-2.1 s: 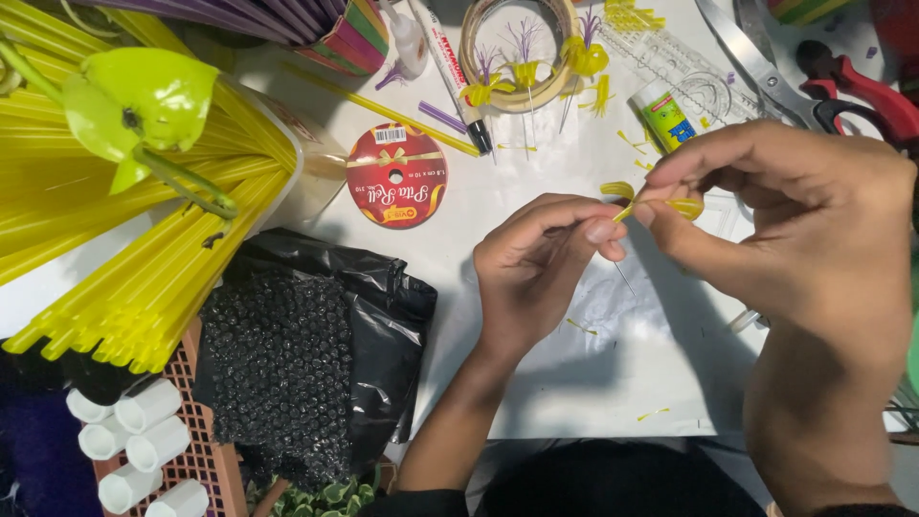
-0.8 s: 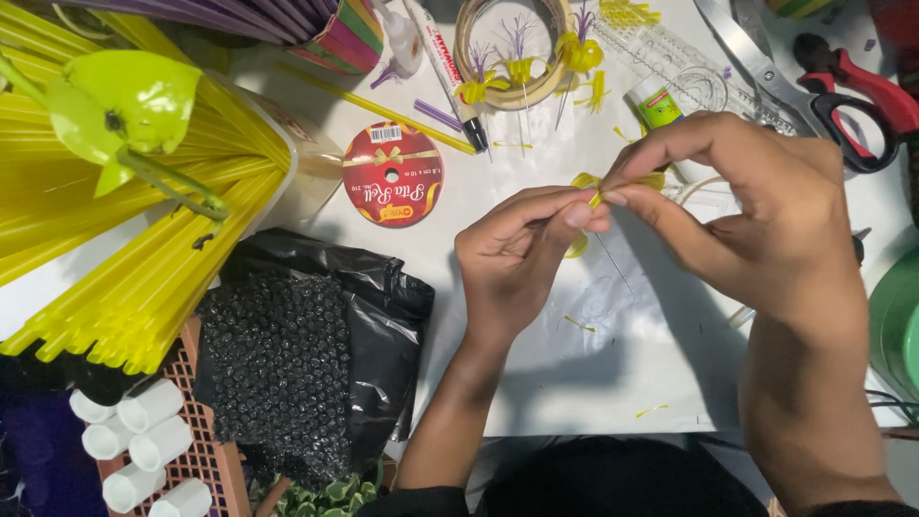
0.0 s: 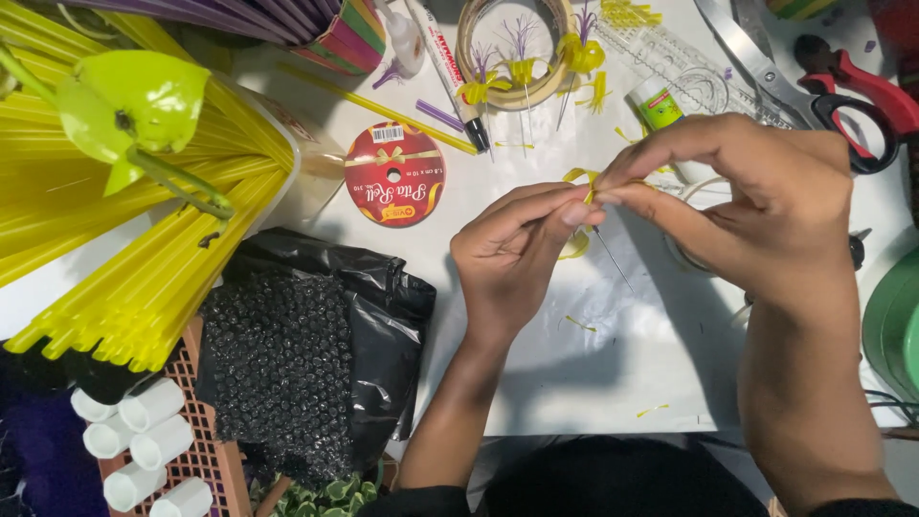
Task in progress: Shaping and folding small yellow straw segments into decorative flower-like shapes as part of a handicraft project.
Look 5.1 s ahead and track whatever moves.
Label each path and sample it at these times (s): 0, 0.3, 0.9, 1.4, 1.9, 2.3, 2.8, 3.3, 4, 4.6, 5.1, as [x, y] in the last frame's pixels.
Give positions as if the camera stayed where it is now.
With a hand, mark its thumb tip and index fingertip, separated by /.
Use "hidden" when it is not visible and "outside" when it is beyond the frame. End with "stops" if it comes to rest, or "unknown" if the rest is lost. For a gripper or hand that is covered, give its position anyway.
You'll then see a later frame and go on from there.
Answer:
curled yellow straw petal piece: [583, 181] [588, 176] [581, 181] [581, 181] [583, 181] [583, 181] [588, 179] [585, 180] [582, 178] [600, 221] [627, 279]
curled yellow straw petal piece: [646, 175] [633, 184] [633, 185] [635, 191] [637, 195] [629, 191] [633, 185] [629, 183] [630, 185] [648, 216] [660, 257]
left hand: [579, 212]/[580, 194] [575, 209]/[579, 191] [582, 212]/[580, 191] [584, 216]/[581, 199] [577, 213]/[580, 199] [581, 213]/[581, 192] [596, 214]/[596, 189] [591, 213]/[594, 196] [588, 210]/[593, 196] [613, 245]/[623, 228] [643, 286]/[642, 263]
right hand: [608, 183]/[629, 164] [607, 178]/[626, 166] [611, 185]/[616, 174] [605, 192]/[610, 178] [604, 198]/[610, 179] [611, 197]/[617, 166] [620, 194]/[621, 156] [611, 195]/[617, 151] [610, 194]/[620, 159] [636, 239]/[626, 167] [645, 274]/[661, 216]

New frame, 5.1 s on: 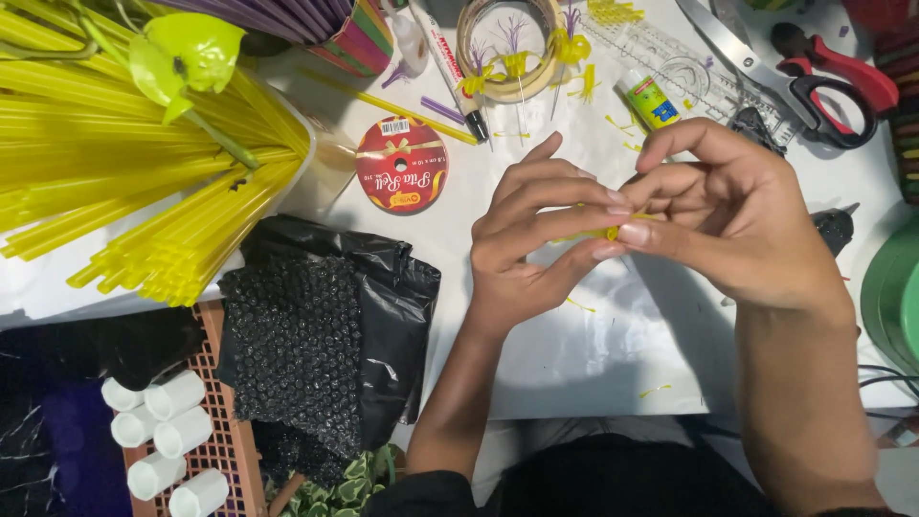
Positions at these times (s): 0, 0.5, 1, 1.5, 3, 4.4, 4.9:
curled yellow straw petal piece: [606, 231] [604, 219] [599, 216] [621, 218] [619, 200] [612, 192] [640, 225]
curled yellow straw petal piece: [640, 217] [620, 231] [614, 224] [647, 251] [655, 229] hidden hidden
wire stem with purple fringed tip: [588, 203] [588, 203] [588, 203] [588, 203] [588, 203] [780, 231] [820, 254]
left hand: [621, 238]/[617, 214] [627, 268]/[568, 211] [601, 241]/[564, 214] [611, 241]/[550, 227] [613, 227]/[557, 208] [610, 206]/[601, 195] [657, 248]/[623, 231]
right hand: [627, 234]/[639, 179] [636, 242]/[709, 261] [645, 233]/[659, 249] [641, 258]/[694, 266] [653, 222]/[663, 214] [732, 235]/[756, 227] [797, 258]/[822, 248]

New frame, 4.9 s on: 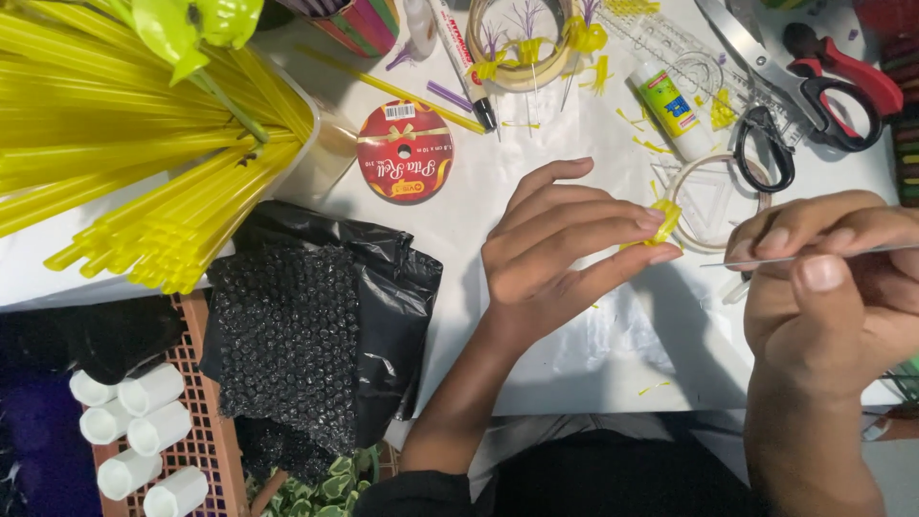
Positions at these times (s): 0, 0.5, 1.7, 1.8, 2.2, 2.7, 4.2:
curled yellow straw petal piece: [662, 221] [650, 234] [648, 234] [647, 230] [639, 224] [644, 243] [662, 198]
wire stem with purple fringed tip: [847, 254] [822, 315] [804, 349] [819, 330] [729, 368] [696, 353] [754, 291]
left hand: [676, 245]/[646, 226] [667, 251]/[647, 239] [659, 242]/[654, 239] [651, 242]/[650, 239] [639, 239]/[643, 235] [651, 259]/[644, 244] [664, 221]/[663, 226]
right hand: [813, 258]/[837, 248] [771, 294]/[805, 302] [707, 281]/[707, 295] [715, 277]/[730, 291] [721, 340]/[692, 308] [682, 323]/[672, 309] [712, 284]/[703, 258]

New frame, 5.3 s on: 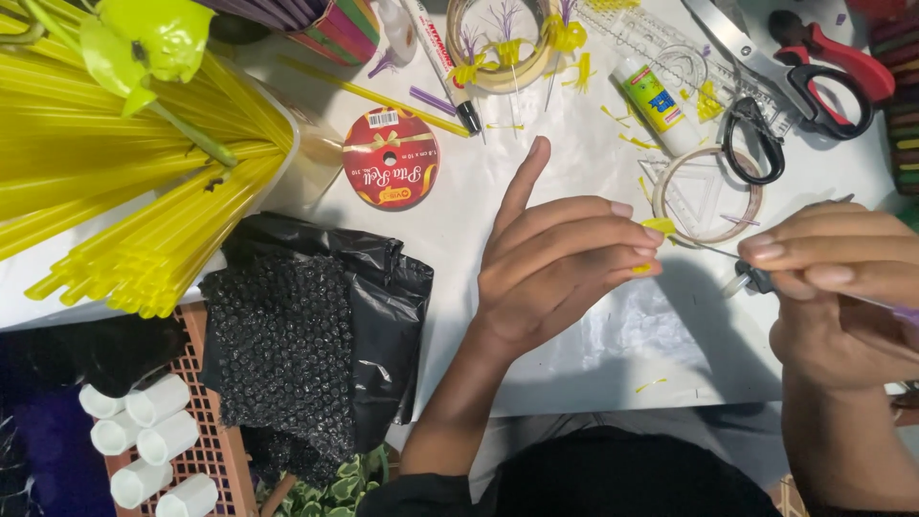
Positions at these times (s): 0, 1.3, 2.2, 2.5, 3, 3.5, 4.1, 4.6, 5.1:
curled yellow straw petal piece: [656, 230] [645, 218] [633, 213] [630, 214] [631, 213] [632, 214] [633, 202] [638, 195] [643, 204]
wire stem with purple fringed tip: [826, 284] [835, 283] [777, 354] [773, 355] [767, 349] [766, 333] [763, 298] [760, 296] [750, 302]
left hand: [661, 257]/[646, 251] [641, 252]/[632, 236] [654, 242]/[631, 236] [653, 240]/[634, 234] [651, 237]/[637, 236] [656, 241]/[633, 239] [653, 229]/[642, 232] [641, 220]/[651, 225] [641, 224]/[649, 230]
right hand: [795, 264]/[823, 280] [766, 253]/[799, 271] [702, 295]/[716, 306] [747, 330]/[707, 292] [781, 336]/[702, 288] [706, 288]/[703, 294] [697, 260]/[705, 283] [695, 256]/[699, 274] [696, 268]/[693, 276]

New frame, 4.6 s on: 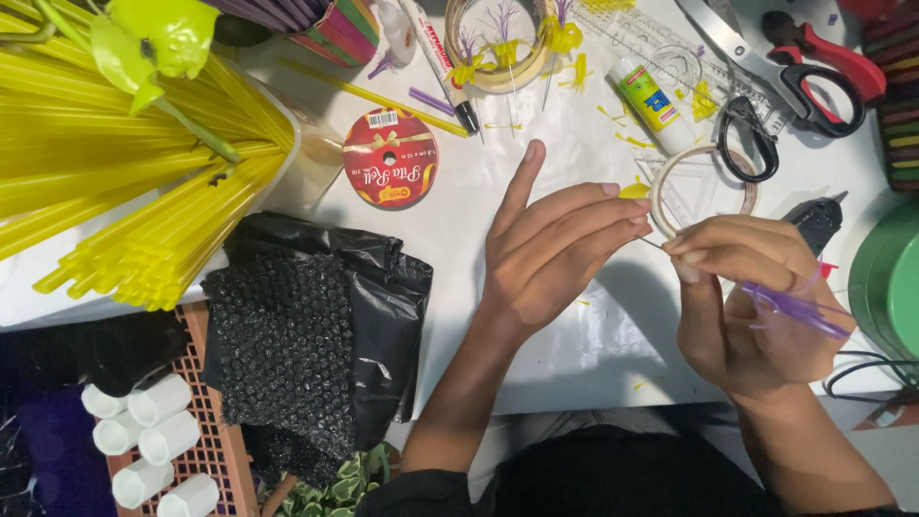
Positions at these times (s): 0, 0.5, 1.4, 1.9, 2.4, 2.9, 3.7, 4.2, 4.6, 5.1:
curled yellow straw petal piece: [633, 191] [638, 200] [625, 205] [626, 278] [645, 301] [646, 276] [657, 288] [651, 276] [649, 254] [654, 256]
wire stem with purple fringed tip: [754, 290] [744, 295] [795, 244] [862, 345] [849, 368] [827, 377] [832, 398] [747, 422] [759, 385] [798, 340]
left hand: [636, 216]/[645, 220] [636, 220]/[644, 226] [623, 216]/[608, 202] [604, 277]/[605, 257] [619, 294]/[626, 279] [625, 275]/[626, 262] [635, 281]/[639, 274] [631, 271]/[634, 261] [628, 252]/[632, 237] [630, 248]/[639, 236]
right hand: [690, 251]/[694, 269] [690, 263]/[688, 271] [727, 234]/[746, 239] [780, 307]/[803, 317] [727, 328]/[761, 332] [718, 316]/[748, 334] [788, 372]/[735, 342] [698, 370]/[695, 346] [708, 326]/[701, 314] [727, 307]/[721, 309]

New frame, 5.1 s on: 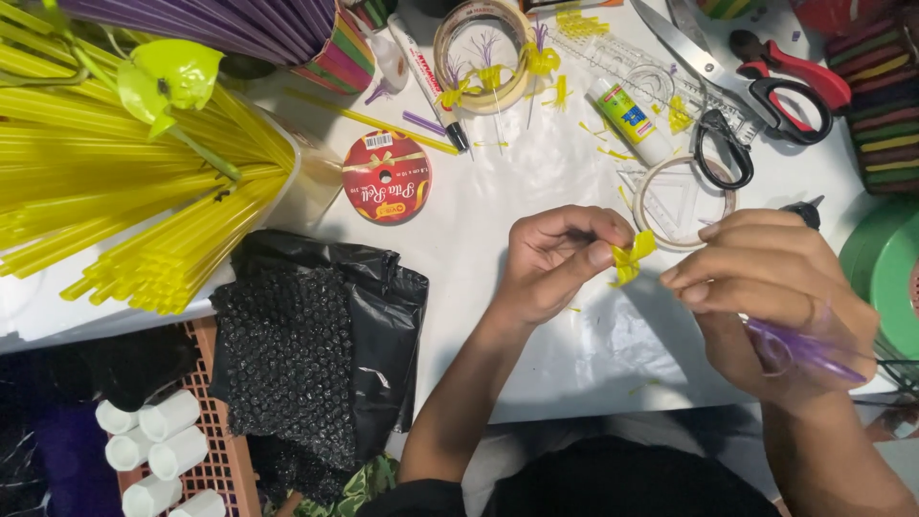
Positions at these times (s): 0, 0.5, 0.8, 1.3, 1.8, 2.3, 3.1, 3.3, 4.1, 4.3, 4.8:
curled yellow straw petal piece: [632, 257] [636, 254] [640, 254] [618, 223] [535, 224] [560, 304] [580, 291] [582, 288] [589, 291] [584, 290] [579, 287]
curled yellow straw petal piece: hidden hidden hidden hidden hidden [609, 260] [624, 296] [641, 292] [628, 278] [626, 278] hidden
wire stem with purple fringed tip: [758, 327] [768, 286] [745, 254] [832, 230] [602, 215] [576, 218] stops
left hand: [609, 251]/[618, 239] [613, 254]/[617, 240] [624, 258]/[631, 245] [600, 233]/[600, 218] [522, 231]/[519, 219] [544, 301]/[544, 280] [563, 288]/[558, 275] [566, 288]/[558, 274] [571, 292]/[563, 277] [569, 292]/[558, 278] [562, 288]/[557, 276]
right hand: [695, 300]/[693, 304] [671, 255]/[697, 269] [664, 252]/[678, 254] [744, 225]/[762, 227] [598, 230]/[608, 210] [612, 259]/[624, 254] [617, 311]/[608, 285] [623, 296]/[619, 276] [599, 276]/[605, 266] [593, 282]/[599, 264] [617, 284]/[605, 271]

